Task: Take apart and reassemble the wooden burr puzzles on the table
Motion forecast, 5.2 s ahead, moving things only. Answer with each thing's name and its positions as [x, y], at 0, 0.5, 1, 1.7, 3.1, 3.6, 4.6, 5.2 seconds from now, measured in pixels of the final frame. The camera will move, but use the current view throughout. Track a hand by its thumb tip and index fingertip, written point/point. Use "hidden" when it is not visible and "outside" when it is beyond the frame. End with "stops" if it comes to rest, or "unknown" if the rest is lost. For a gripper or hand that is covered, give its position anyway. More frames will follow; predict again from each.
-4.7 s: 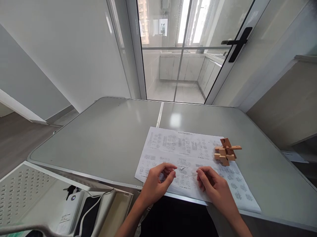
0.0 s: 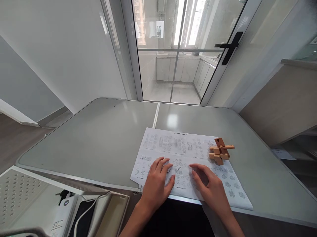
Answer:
flat wooden puzzle slat with side notch: hidden hidden [219, 144] [186, 167] [176, 180] [175, 180] [171, 180] [172, 178]
flat wooden puzzle slat with closed slot: hidden hidden hidden [184, 165] [177, 179] [176, 178] [175, 173] [173, 173]
flat wooden puzzle slat with open notch: hidden hidden [225, 149] [182, 167] [173, 180] [173, 180] [168, 175] [167, 176]
left hand: [172, 175]/[175, 167] [172, 176]/[175, 167] [172, 176]/[175, 167] [175, 179]/[168, 157] [178, 197]/[175, 165] [179, 200]/[174, 165] [180, 201]/[171, 163] [179, 196]/[171, 161]
right hand: [193, 171]/[190, 167] [239, 152]/[238, 149] [227, 143]/[230, 146] [194, 165]/[193, 164] [183, 175]/[180, 173] [184, 176]/[180, 173] [182, 177]/[179, 179] [179, 179]/[176, 181]

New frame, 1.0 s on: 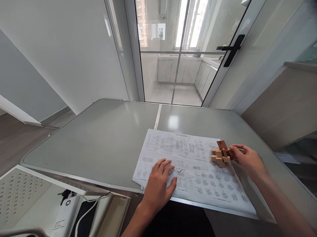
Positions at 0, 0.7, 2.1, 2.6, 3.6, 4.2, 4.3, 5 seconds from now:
flat wooden puzzle slat with side notch: [222, 146] [188, 169] [178, 182] [178, 182] [174, 181] [174, 180] [174, 179] [156, 150]
flat wooden puzzle slat with closed slot: hidden [186, 167] [179, 180] [178, 180] [177, 174] [176, 174] [175, 174] [171, 178]
flat wooden puzzle slat with open notch: [228, 151] [184, 168] [175, 181] [175, 181] [170, 176] [169, 178] stops
left hand: [174, 177]/[177, 169] [177, 180]/[171, 159] [180, 199]/[178, 166] [181, 202]/[177, 166] [182, 202]/[173, 164] [182, 198]/[173, 163] [181, 197]/[173, 162] [161, 156]/[152, 141]
right hand: [230, 145]/[233, 148] [196, 166]/[195, 166] [186, 177]/[183, 175] [186, 177]/[183, 174] [184, 179]/[181, 181] [182, 180]/[178, 182] stops

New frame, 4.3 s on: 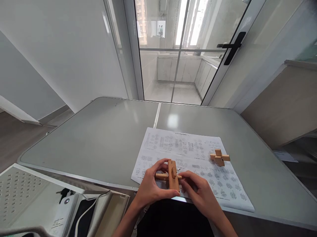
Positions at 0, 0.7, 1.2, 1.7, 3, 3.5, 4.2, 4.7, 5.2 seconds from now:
flat wooden puzzle slat with side notch: [173, 178] [154, 148] [145, 147] [148, 147] stops
left hand: [180, 196]/[172, 160] [160, 155]/[151, 139] [152, 152]/[141, 140] [151, 152]/[143, 140] [174, 186]/[172, 178] [173, 186]/[171, 176] [176, 186]/[174, 176] [174, 188]/[173, 175] [176, 188]/[173, 181]

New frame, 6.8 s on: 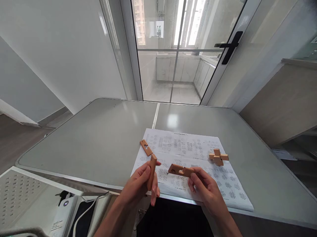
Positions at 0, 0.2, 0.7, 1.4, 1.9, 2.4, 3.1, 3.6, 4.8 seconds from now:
flat wooden puzzle slat with closed slot: [152, 172] [138, 158] [135, 155] [141, 150] [144, 149] stops
flat wooden puzzle slat with open notch: [181, 171] [174, 168] [162, 146] [152, 145] [155, 144] stops
thick notched wooden puzzle block: [218, 157] [218, 157] [218, 157] [218, 157] [218, 157] [218, 157] [199, 174] [185, 186] [172, 194]
thick notched wooden puzzle bar: hidden hidden hidden hidden hidden hidden [196, 168] [181, 180] [168, 186]
wooden puzzle block with narrow neck: [224, 157] [224, 157] [224, 157] [224, 157] [224, 157] [224, 157] [206, 173] [192, 188] [179, 189]
left hand: [152, 165]/[162, 165] [141, 154]/[144, 155] [138, 155]/[133, 149] [152, 158]/[144, 147] [150, 162]/[142, 152] [148, 167]/[149, 161] [185, 199]/[179, 168] [191, 212]/[183, 167] [179, 219]/[175, 181]
right hand: [192, 174]/[187, 174] [186, 170]/[183, 175] [167, 149]/[168, 152] [159, 152]/[158, 151] [214, 171]/[213, 169] [233, 165]/[233, 159] [207, 180]/[206, 176] [194, 196]/[195, 197] [184, 196]/[182, 195]

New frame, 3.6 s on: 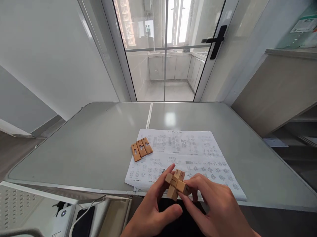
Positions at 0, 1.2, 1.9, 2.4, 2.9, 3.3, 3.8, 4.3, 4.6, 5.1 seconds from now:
thick notched wooden puzzle block: [175, 186] [163, 195] [169, 196] [158, 181] [128, 166] [138, 156] stops
thick notched wooden puzzle bar: [172, 180] [160, 187] [167, 197] [176, 177] [172, 171] [168, 172] [154, 177] [149, 199] [146, 206] [133, 170]
wooden puzzle block with narrow neck: [181, 187] [169, 189] [173, 193] [182, 171] [179, 166] [174, 169] [157, 177] [149, 212] [148, 223] [148, 176]
left hand: [181, 211]/[175, 166] [170, 219]/[168, 181] [178, 218]/[171, 179] [166, 194]/[157, 166] [133, 168]/[124, 159] [142, 160]/[133, 150] [161, 188]/[160, 171] [149, 188]/[150, 195] [146, 193]/[146, 203] [130, 161]/[132, 167]
right hand: [185, 194]/[186, 195] [175, 195]/[173, 195] [175, 186]/[189, 203] [184, 168]/[178, 183] [182, 163]/[181, 177] [177, 165]/[179, 180] [163, 170]/[162, 181] [155, 209]/[158, 201] [149, 226]/[152, 221] [152, 177]/[151, 176]

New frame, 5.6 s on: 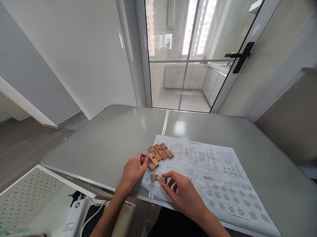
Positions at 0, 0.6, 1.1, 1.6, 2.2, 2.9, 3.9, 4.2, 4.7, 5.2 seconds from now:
thick notched wooden puzzle block: [154, 160] [154, 160] [154, 160] [154, 160] [154, 160] [157, 156] [157, 155] [157, 155] [156, 153] [156, 153]
thick notched wooden puzzle bar: [150, 164] [149, 163] [149, 163] [149, 163] [149, 163] [154, 159] stops
wooden puzzle block with narrow neck: [158, 178] [152, 176] [150, 173] [150, 174] [145, 166] [151, 161] [153, 163] hidden hidden hidden
left hand: [148, 156]/[148, 160] [149, 176]/[149, 167] [151, 186]/[150, 169] [154, 184]/[147, 168] [148, 172]/[143, 161] [155, 170]/[146, 156] [164, 161]/[152, 146] [166, 156]/[154, 143] [165, 155]/[153, 140] [164, 154]/[154, 141]
right hand: [163, 183]/[161, 179] [158, 181]/[157, 183] [159, 182]/[155, 177] [162, 185]/[156, 176] [210, 188]/[209, 180] [215, 188]/[213, 183] [217, 186]/[212, 184] stops

